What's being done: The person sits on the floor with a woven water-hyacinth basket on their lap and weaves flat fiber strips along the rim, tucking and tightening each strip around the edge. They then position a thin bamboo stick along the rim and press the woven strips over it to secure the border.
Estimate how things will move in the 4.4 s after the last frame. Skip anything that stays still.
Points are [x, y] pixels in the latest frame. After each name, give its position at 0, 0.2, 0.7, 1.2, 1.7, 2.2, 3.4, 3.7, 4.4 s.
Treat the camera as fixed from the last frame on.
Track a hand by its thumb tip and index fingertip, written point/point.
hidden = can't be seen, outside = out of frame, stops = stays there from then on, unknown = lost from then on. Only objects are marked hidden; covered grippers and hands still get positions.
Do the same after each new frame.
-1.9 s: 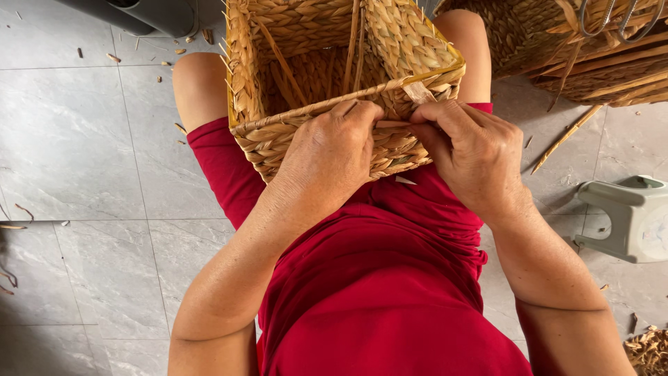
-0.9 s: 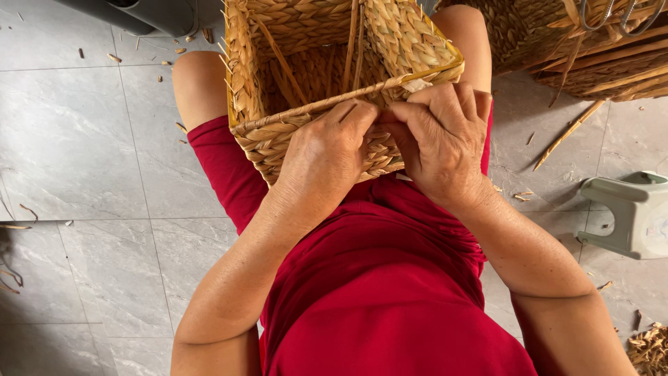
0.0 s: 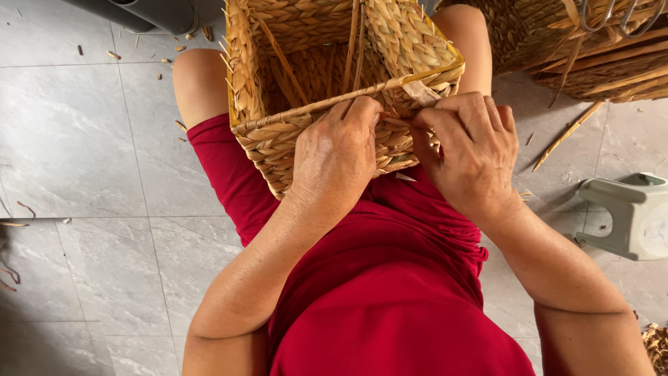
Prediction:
narrow flat fiber strip: [397, 119] [399, 132] [412, 105] [315, 85] [321, 153] [298, 124] [341, 128] [344, 65] [355, 95]
left hand: [374, 118]/[373, 115] [379, 118]/[371, 116] [374, 133]/[377, 111] [378, 134]/[381, 110] [379, 130]/[374, 125] [378, 131]/[372, 128] [372, 137]/[365, 134] [371, 138]/[366, 135] [374, 135]/[368, 129]
right hand: [417, 129]/[425, 121] [414, 148]/[419, 145] [396, 82]/[388, 78] [380, 42]/[357, 44] [371, 111]/[367, 116] [377, 123]/[365, 129] [356, 99]/[351, 95] [361, 87]/[346, 63] [351, 86]/[353, 96]

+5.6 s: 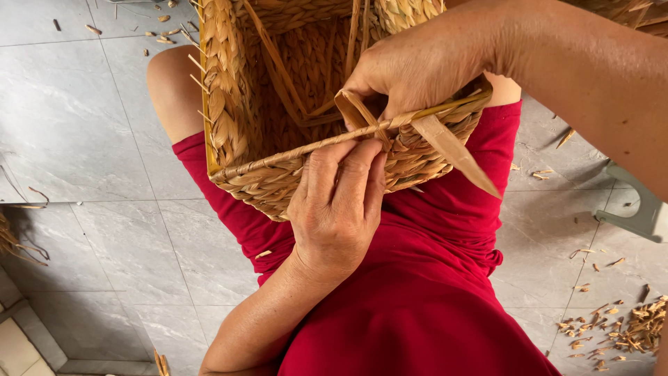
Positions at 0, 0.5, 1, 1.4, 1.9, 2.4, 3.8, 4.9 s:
narrow flat fiber strip: [355, 107] [372, 105] [382, 110] [395, 185] [388, 208] [452, 224] [358, 98] [344, 55]
left hand: [380, 152]/[371, 140] [374, 149]/[372, 134] [377, 152]/[374, 133] [380, 145]/[373, 137] [381, 145]/[374, 136] [364, 155]/[380, 132] [375, 157]/[383, 131] [372, 154]/[368, 154]
right hand: [388, 145]/[367, 138] [386, 75]/[383, 45] [400, 159]/[405, 145] [414, 223]/[420, 220] [403, 186]/[383, 176] [417, 207]/[418, 191] [339, 101]/[343, 84] [373, 74]/[388, 67]

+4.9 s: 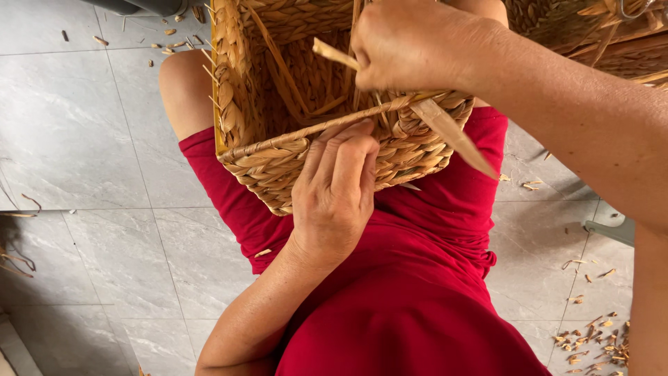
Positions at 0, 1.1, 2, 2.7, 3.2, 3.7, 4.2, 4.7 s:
narrow flat fiber strip: [344, 60] [376, 103] [386, 105] [378, 111] [367, 116] [400, 186] [435, 181] [414, 185]
left hand: [372, 147]/[368, 144] [376, 162]/[385, 146] [371, 159]/[377, 145] [387, 148]/[378, 144] [386, 146]/[381, 147] [414, 223]/[403, 217] [353, 158]/[372, 125] [376, 126]/[386, 82]
right hand: [371, 77]/[385, 71] [372, 109]/[365, 115] [391, 136]/[375, 139] [381, 139]/[367, 140] [379, 120]/[354, 119] [422, 210]/[407, 174] [441, 188]/[426, 179] [433, 196]/[425, 192]

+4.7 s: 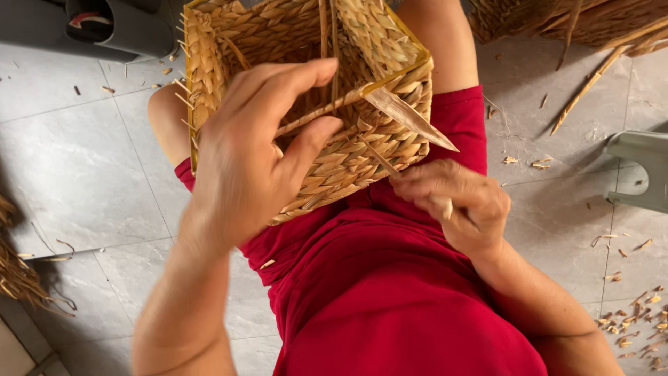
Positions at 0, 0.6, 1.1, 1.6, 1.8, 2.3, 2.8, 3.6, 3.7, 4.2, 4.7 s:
woven water-hyacinth basket: [308, 102] [307, 101] [307, 103] [305, 103] [306, 107] [308, 105] [310, 106] [314, 109] [315, 108] [315, 108] [320, 110]
narrow flat fiber strip: [397, 175] [394, 157] [385, 143] [418, 137] [417, 147] [379, 141] [358, 138] [374, 150] [377, 154] [355, 138] [331, 116]
left hand: [337, 122]/[338, 79] [375, 122]/[368, 105] [372, 118]/[373, 109] [372, 122]/[364, 110] [362, 131]/[364, 112] [344, 144]/[330, 129] [336, 146]/[324, 134] [346, 140]/[358, 137] [354, 144]/[362, 138] [351, 145]/[362, 140] [315, 106]/[312, 96]
right hand: [417, 184]/[409, 181] [411, 146]/[409, 133] [402, 134]/[399, 117] [473, 133]/[465, 124] [468, 145]/[468, 132] [393, 162]/[401, 151] [368, 143]/[369, 140] [363, 139]/[372, 142] [362, 145]/[368, 145] [370, 161]/[360, 146] [391, 154]/[398, 152]

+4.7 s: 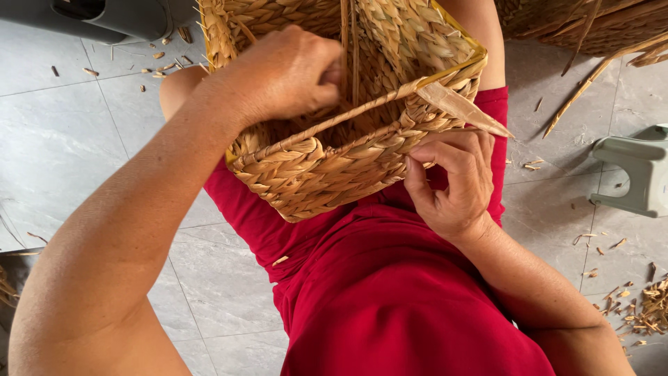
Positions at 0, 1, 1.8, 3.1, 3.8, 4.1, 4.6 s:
narrow flat fiber strip: [344, 110] [341, 129] [323, 134] [390, 138] [406, 145] [421, 164] [419, 162]
left hand: [329, 98]/[325, 88] [314, 128]/[320, 122] [286, 135]/[294, 131] [372, 132]/[385, 126] [368, 128]/[386, 124] [372, 128]/[385, 125] [370, 140]/[384, 130]
right hand: [411, 151]/[422, 148] [451, 134]/[447, 133] [351, 64]/[335, 64] [394, 140]/[407, 141] stops

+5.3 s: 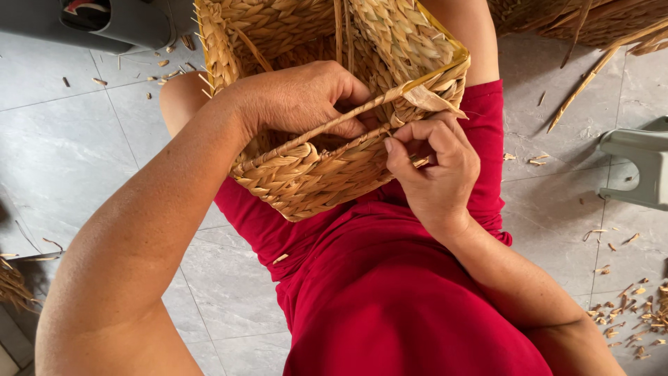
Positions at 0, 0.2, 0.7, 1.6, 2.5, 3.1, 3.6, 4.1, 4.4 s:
narrow flat fiber strip: [409, 157] [396, 139] [399, 145] [398, 147] [380, 105] [345, 72] [365, 83] [370, 107] [376, 102]
left hand: [362, 138]/[375, 128] [360, 138]/[373, 129] [371, 138]/[381, 130] [311, 77]/[314, 73] [364, 161]/[374, 120] [367, 145]/[372, 109] [378, 158]/[389, 135] [381, 156]/[391, 129] [384, 157]/[393, 132]
right hand: [389, 137]/[404, 138] [393, 142]/[407, 141] [390, 146]/[405, 141] [422, 154]/[424, 153] [396, 115]/[374, 100] [374, 100]/[354, 108] [348, 63]/[340, 69] [390, 108]/[370, 112] [384, 116]/[369, 116]

